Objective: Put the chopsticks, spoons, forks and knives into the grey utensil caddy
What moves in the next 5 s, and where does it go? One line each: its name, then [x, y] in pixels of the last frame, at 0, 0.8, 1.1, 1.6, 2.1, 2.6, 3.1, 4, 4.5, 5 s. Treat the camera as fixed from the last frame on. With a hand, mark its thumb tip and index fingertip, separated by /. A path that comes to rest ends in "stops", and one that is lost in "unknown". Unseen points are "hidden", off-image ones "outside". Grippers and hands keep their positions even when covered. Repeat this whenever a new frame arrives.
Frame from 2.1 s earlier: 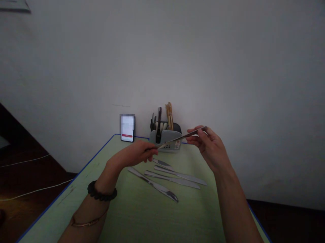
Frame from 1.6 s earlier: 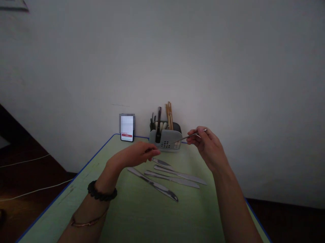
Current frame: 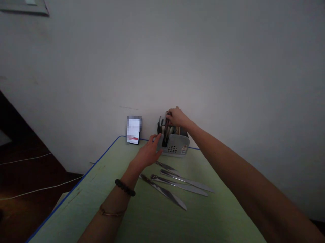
right hand: [168, 117]/[167, 117] [172, 116]/[170, 117] [172, 115]/[171, 116] [174, 117]/[172, 117] [170, 115]/[168, 114] [171, 114]/[169, 115] [170, 115]/[170, 116] [170, 113]/[169, 113] [170, 116]/[169, 114] [170, 120]/[167, 117]

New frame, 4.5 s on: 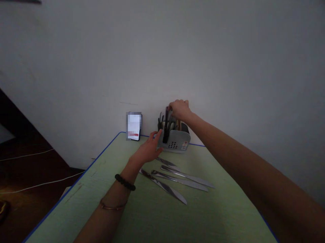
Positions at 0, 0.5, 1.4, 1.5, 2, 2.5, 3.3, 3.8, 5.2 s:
silver table knife: [187, 176] [187, 176] [187, 176] [187, 176] [187, 176] [185, 176] [206, 164] [201, 141] [198, 114]
left hand: [161, 147]/[161, 129] [161, 148]/[161, 130] [161, 147]/[161, 130] [161, 148]/[161, 129] [162, 149]/[162, 131] [149, 160]/[154, 155] [152, 164]/[153, 161] [183, 150]/[178, 158] [164, 141]/[165, 130]
right hand: [172, 111]/[170, 109] [172, 115]/[168, 112] [172, 112]/[169, 111] [172, 112]/[170, 112] [182, 139]/[180, 139] [176, 176]/[173, 168] [195, 154]/[192, 155] [213, 131]/[211, 129] [205, 105]/[208, 107]

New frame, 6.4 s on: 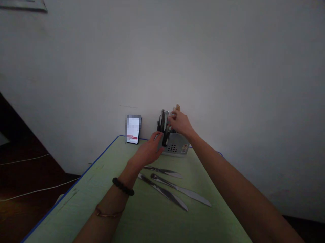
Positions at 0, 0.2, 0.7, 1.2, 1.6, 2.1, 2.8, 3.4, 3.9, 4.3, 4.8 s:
silver table knife: [159, 170] [159, 170] [159, 170] [162, 172] [174, 159] [200, 160] [200, 147] [203, 141] [202, 141] [199, 145] [206, 141]
left hand: [163, 147]/[164, 134] [163, 148]/[164, 134] [155, 163]/[154, 151] [145, 170]/[147, 168] [167, 158]/[165, 157] [180, 146]/[177, 142] [175, 138]/[176, 136] [176, 147]/[171, 155] [176, 153]/[176, 162] [178, 164]/[170, 165] [175, 158]/[173, 163]

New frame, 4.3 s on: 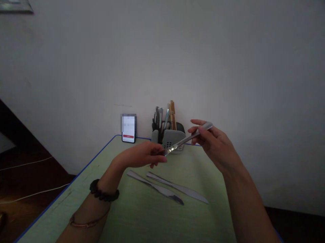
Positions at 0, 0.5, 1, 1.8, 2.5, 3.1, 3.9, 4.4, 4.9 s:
silver table knife: [187, 139] [194, 134] [181, 136] [192, 112] [160, 122] [161, 121] [166, 121] stops
silver table knife: [154, 186] [154, 186] [154, 186] [154, 186] [154, 186] [154, 186] [156, 186] [174, 179] [181, 158]
left hand: [168, 160]/[161, 162] [166, 154]/[165, 160] [159, 156]/[154, 161] [159, 138]/[160, 131] [156, 142]/[158, 130] [156, 143]/[158, 130] [161, 152]/[163, 137] [160, 163]/[159, 156] [160, 156]/[159, 156]
right hand: [198, 126]/[192, 122] [206, 118]/[203, 125] [197, 123]/[193, 117] [215, 99]/[210, 98] [162, 114]/[159, 111] [166, 114]/[164, 111] [165, 193]/[165, 180] [176, 179]/[174, 177] [196, 160]/[196, 165]

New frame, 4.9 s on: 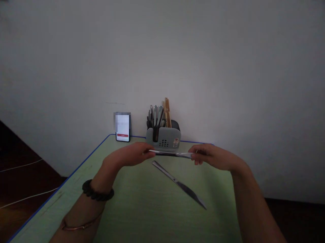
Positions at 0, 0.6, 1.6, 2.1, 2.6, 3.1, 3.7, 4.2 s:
silver table knife: [175, 155] [182, 149] [191, 129] [188, 130] [188, 131] [187, 135] [182, 135] [178, 137]
left hand: [155, 154]/[154, 154] [165, 138]/[162, 135] [164, 138]/[166, 146] [165, 143]/[161, 144] [164, 146]/[163, 139] [162, 155]/[164, 155] [163, 157]/[156, 158] [160, 156]/[154, 161]
right hand: [191, 156]/[190, 161] [175, 152]/[176, 159] [211, 117]/[203, 123] [207, 120]/[204, 114] [209, 119]/[208, 116] [205, 117]/[201, 125] [203, 119]/[193, 119] [191, 126]/[189, 130]

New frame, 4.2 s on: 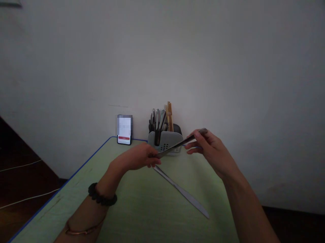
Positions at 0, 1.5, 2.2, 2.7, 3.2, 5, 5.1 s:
silver table knife: [182, 143] [182, 141] [181, 142] [190, 134] [159, 122] stops
silver table knife: [180, 190] [180, 190] [180, 190] [180, 190] [180, 190] [172, 188] [174, 189]
left hand: [161, 161]/[155, 167] [157, 157]/[156, 160] [158, 161]/[154, 165] [156, 147]/[154, 147] [154, 144]/[155, 130] stops
right hand: [194, 131]/[192, 135] [199, 127]/[197, 135] [196, 128]/[193, 135] [217, 116]/[210, 123] [159, 104]/[161, 109] [163, 184]/[161, 179] [165, 183]/[162, 180]

